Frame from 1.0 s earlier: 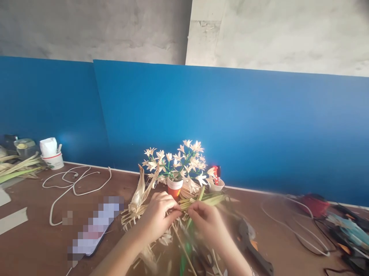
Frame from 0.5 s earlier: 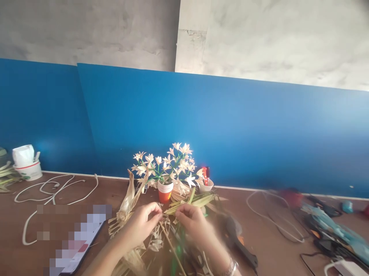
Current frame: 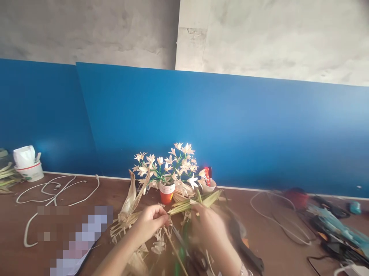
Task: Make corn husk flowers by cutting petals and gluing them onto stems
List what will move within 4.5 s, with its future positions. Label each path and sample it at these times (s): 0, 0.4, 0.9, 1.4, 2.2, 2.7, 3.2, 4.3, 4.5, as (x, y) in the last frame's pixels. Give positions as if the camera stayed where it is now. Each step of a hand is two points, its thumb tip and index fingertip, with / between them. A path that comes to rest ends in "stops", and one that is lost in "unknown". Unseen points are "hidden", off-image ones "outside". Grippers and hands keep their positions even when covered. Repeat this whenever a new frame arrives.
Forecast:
thin flower stem with yellow husk tip: (171, 223) (171, 219) (173, 222) (173, 219) (175, 219) (179, 222) (178, 219) (172, 219) (172, 221)
left hand: (170, 216)/(167, 221) (175, 223)/(171, 225) (178, 223)/(169, 224) (177, 220)/(172, 221) (179, 218)/(178, 220) (180, 222)/(181, 229) (181, 221)/(180, 225) (170, 223)/(168, 227) (171, 223)/(168, 227)
right hand: (195, 216)/(192, 220) (185, 225)/(172, 214) (182, 222)/(174, 226) (183, 217)/(174, 218) (176, 218)/(171, 216) (181, 216)/(183, 225) (181, 219)/(179, 223) (179, 220)/(172, 218) (180, 223)/(175, 227)

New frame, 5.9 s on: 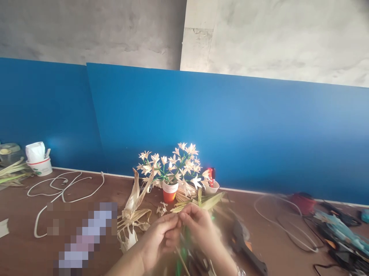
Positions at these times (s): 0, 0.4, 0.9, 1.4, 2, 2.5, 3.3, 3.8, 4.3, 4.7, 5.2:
black hot glue gun: (243, 242) (243, 242) (243, 242) (243, 242) (243, 242) (243, 242) (243, 242) (243, 242) (243, 242) (240, 242) (242, 222)
thin flower stem with yellow husk tip: (179, 215) (179, 215) (183, 214) (179, 212) (180, 214) (180, 216) (182, 217) (185, 219) (190, 226) (186, 218) (186, 218)
left hand: (183, 217)/(177, 226) (182, 215)/(177, 226) (184, 222)/(187, 221) (182, 215)/(182, 226) (181, 219)/(184, 226) (181, 220)/(184, 231) (186, 219)/(181, 237) (182, 226)/(185, 234) (189, 229)/(188, 241) (186, 224)/(187, 229) (186, 223)/(186, 233)
right hand: (180, 213)/(182, 221) (182, 212)/(187, 225) (183, 211)/(192, 227) (180, 212)/(180, 217) (183, 211)/(190, 225) (182, 209)/(190, 228) (184, 207)/(189, 219) (189, 208)/(197, 219) (194, 211)/(201, 225) (244, 253)/(238, 236) (228, 225)/(227, 225)

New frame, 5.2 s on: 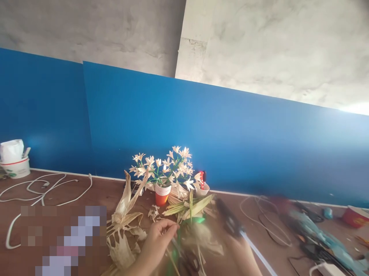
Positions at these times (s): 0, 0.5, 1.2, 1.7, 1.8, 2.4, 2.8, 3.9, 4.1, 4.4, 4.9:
black hot glue gun: (229, 221) (193, 207) (186, 211) (189, 209) (189, 210) (192, 209) (189, 211) (188, 210) (190, 209) (193, 208) (194, 205)
left hand: (178, 225)/(178, 235) (179, 223)/(183, 231) (178, 221)/(179, 231) (180, 225)/(181, 237) (180, 225)/(181, 238) (175, 229)/(178, 224) (174, 226)/(178, 232) (178, 227)/(178, 231) (178, 224)/(179, 234) (180, 224)/(180, 239) (178, 222)/(175, 228)
right hand: (217, 225)/(216, 225) (182, 215)/(184, 218) (175, 218)/(178, 222) (176, 217)/(179, 226) (177, 216)/(180, 224) (179, 214)/(181, 221) (178, 214)/(181, 224) (175, 221)/(175, 222) (176, 219)/(177, 222) (178, 216)/(180, 221) (182, 212)/(181, 213)

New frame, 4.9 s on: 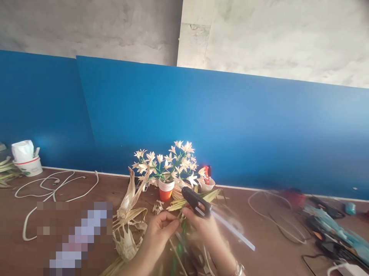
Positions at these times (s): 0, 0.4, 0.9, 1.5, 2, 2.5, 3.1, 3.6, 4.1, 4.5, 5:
black hot glue gun: (197, 202) (185, 213) (184, 214) (185, 215) (185, 215) (186, 214) (199, 216) (232, 234) (236, 239) stops
thin flower stem with yellow husk tip: (180, 217) (167, 201) (167, 201) (168, 201) (168, 201) (169, 200) (166, 199) (167, 198) (158, 212) (154, 215) (156, 218)
left hand: (181, 219)/(178, 224) (168, 204)/(168, 210) (170, 204)/(169, 211) (170, 205)/(170, 210) (170, 205)/(170, 210) (168, 206)/(169, 210) (167, 203)/(166, 206) (168, 202)/(167, 204) (157, 217)/(157, 223) (154, 219)/(152, 228) (155, 222)/(155, 228)
right hand: (185, 208)/(185, 209) (179, 216)/(184, 223) (178, 216)/(185, 225) (180, 217)/(187, 226) (181, 218)/(188, 226) (181, 214)/(187, 222) (213, 233)/(202, 218) (244, 246)/(237, 234) (167, 238)/(159, 240) (163, 234)/(156, 228) (161, 232)/(162, 222)

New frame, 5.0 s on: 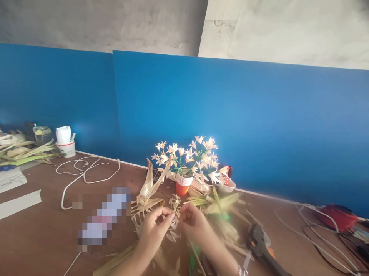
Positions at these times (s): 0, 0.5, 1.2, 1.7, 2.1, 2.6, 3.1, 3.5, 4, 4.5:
thin flower stem with yellow husk tip: (175, 210) (176, 213) (176, 214) (176, 213) (176, 213) (176, 215) stops
left hand: (174, 213)/(173, 220) (177, 215)/(174, 222) (176, 217)/(175, 224) (176, 215)/(176, 222) (175, 215)/(174, 222) (176, 218)/(174, 224) (172, 220)/(174, 226) stops
right hand: (179, 226)/(179, 215) (181, 215)/(184, 206) (183, 212)/(184, 207) (182, 214)/(186, 212) (184, 223)/(180, 210) (183, 213)/(181, 217) stops

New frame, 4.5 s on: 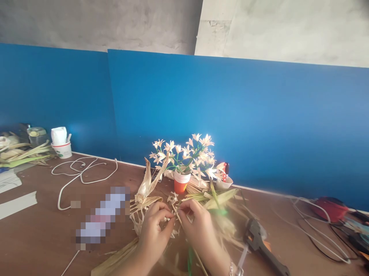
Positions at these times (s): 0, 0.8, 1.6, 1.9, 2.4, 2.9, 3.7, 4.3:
black hot glue gun: (259, 242) (259, 242) (257, 240) (257, 240) (200, 227) (188, 224) stops
thin flower stem with yellow husk tip: (175, 213) (182, 216) (184, 213) (183, 209) (176, 208) stops
small corn husk petal: (177, 209) (184, 205) (184, 205) (183, 200) (176, 199) stops
left hand: (171, 218)/(175, 223) (181, 220)/(179, 225) (183, 217)/(182, 222) (184, 214)/(184, 217) (176, 210)/(176, 218) (171, 210)/(174, 216) stops
right hand: (183, 211)/(180, 212) (184, 202)/(184, 207) (240, 220)/(234, 214) (275, 262)/(266, 248) (191, 225)/(198, 235) (182, 217)/(186, 230) (184, 217)/(188, 234) (184, 219)/(189, 236)

